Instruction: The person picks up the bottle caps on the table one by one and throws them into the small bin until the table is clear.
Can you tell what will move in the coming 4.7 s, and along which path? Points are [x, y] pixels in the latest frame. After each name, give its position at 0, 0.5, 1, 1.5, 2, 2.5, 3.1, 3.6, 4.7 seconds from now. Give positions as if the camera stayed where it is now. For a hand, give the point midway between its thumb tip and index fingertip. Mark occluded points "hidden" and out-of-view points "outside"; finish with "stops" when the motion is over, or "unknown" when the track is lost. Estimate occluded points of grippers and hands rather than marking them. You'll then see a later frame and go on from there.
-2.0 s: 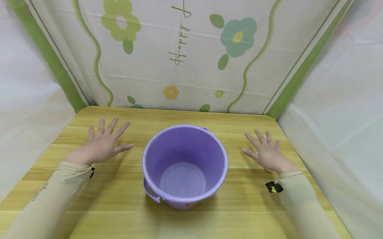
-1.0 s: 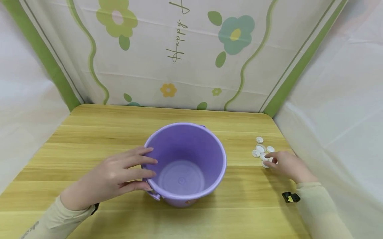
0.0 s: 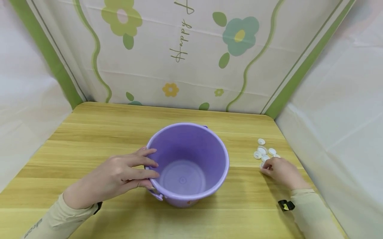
small white bottle cap: [264, 165] [264, 164] [260, 149] [250, 132] [221, 124] [198, 131] [182, 138] [177, 138] [173, 159]
right hand: [263, 173] [261, 166] [259, 150] [248, 133] [219, 126] [193, 133] [177, 139] [173, 139] [172, 142]

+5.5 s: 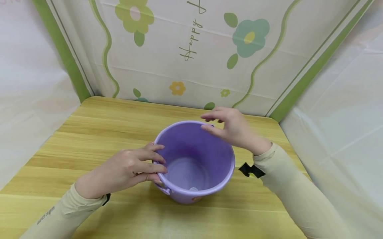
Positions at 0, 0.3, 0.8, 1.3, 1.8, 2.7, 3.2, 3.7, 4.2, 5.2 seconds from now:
wide white bottle cap: [279, 165] [279, 165] [279, 165] [279, 165] [279, 165] [277, 162] [277, 162] [276, 164] [281, 155] [246, 121]
right hand: [202, 124] [235, 119] [273, 138] [280, 157] [279, 169] [275, 169] [276, 168] [275, 165] [281, 155] [243, 123]

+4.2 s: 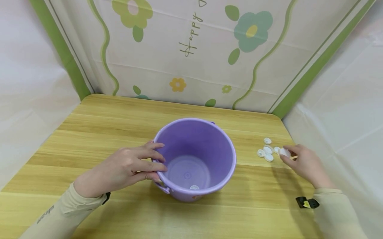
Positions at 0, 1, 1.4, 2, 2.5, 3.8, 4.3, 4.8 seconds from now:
wide white bottle cap: [284, 153] [245, 118] [227, 116] [203, 121] [198, 122] [192, 172] stops
right hand: [284, 153] [244, 121] [225, 117] [200, 121] [195, 123] [210, 116] [257, 114] [281, 131]

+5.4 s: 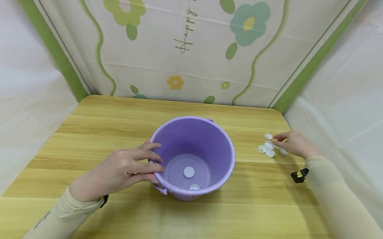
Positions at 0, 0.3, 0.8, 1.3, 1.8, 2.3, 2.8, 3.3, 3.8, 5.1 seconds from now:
wide translucent white bottle cap: [269, 145] [268, 145] [267, 144] [268, 144] [268, 144] [273, 135] [264, 119] [245, 113] [215, 113] [196, 119]
right hand: [274, 141] [270, 143] [268, 147] [270, 145] [270, 145] [274, 135] [264, 121] [244, 114] [216, 117] [195, 122]

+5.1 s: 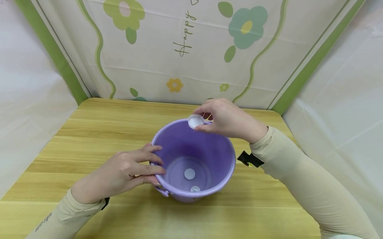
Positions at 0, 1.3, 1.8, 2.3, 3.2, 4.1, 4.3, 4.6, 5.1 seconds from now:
wide translucent white bottle cap: [196, 121] [190, 162] stops
white bottle cap with green logo: [274, 155] [274, 155] [274, 155] [274, 155] [274, 154] [275, 155] [275, 155] [275, 155] [275, 137]
right hand: [195, 124] [241, 103] [271, 119] [279, 145] [275, 158] [276, 159] [276, 160] [276, 160] [273, 140]

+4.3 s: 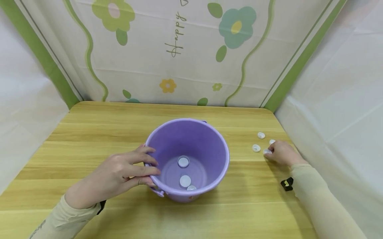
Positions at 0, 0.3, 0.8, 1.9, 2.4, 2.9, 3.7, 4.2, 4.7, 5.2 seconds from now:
white bottle cap with green logo: [267, 152] [267, 152] [267, 135] [214, 126] [201, 130] [201, 131] [203, 184] stops
right hand: [269, 157] [269, 157] [266, 137] [214, 128] [201, 133] [201, 134] [208, 126] [244, 108] [274, 115] [283, 134]

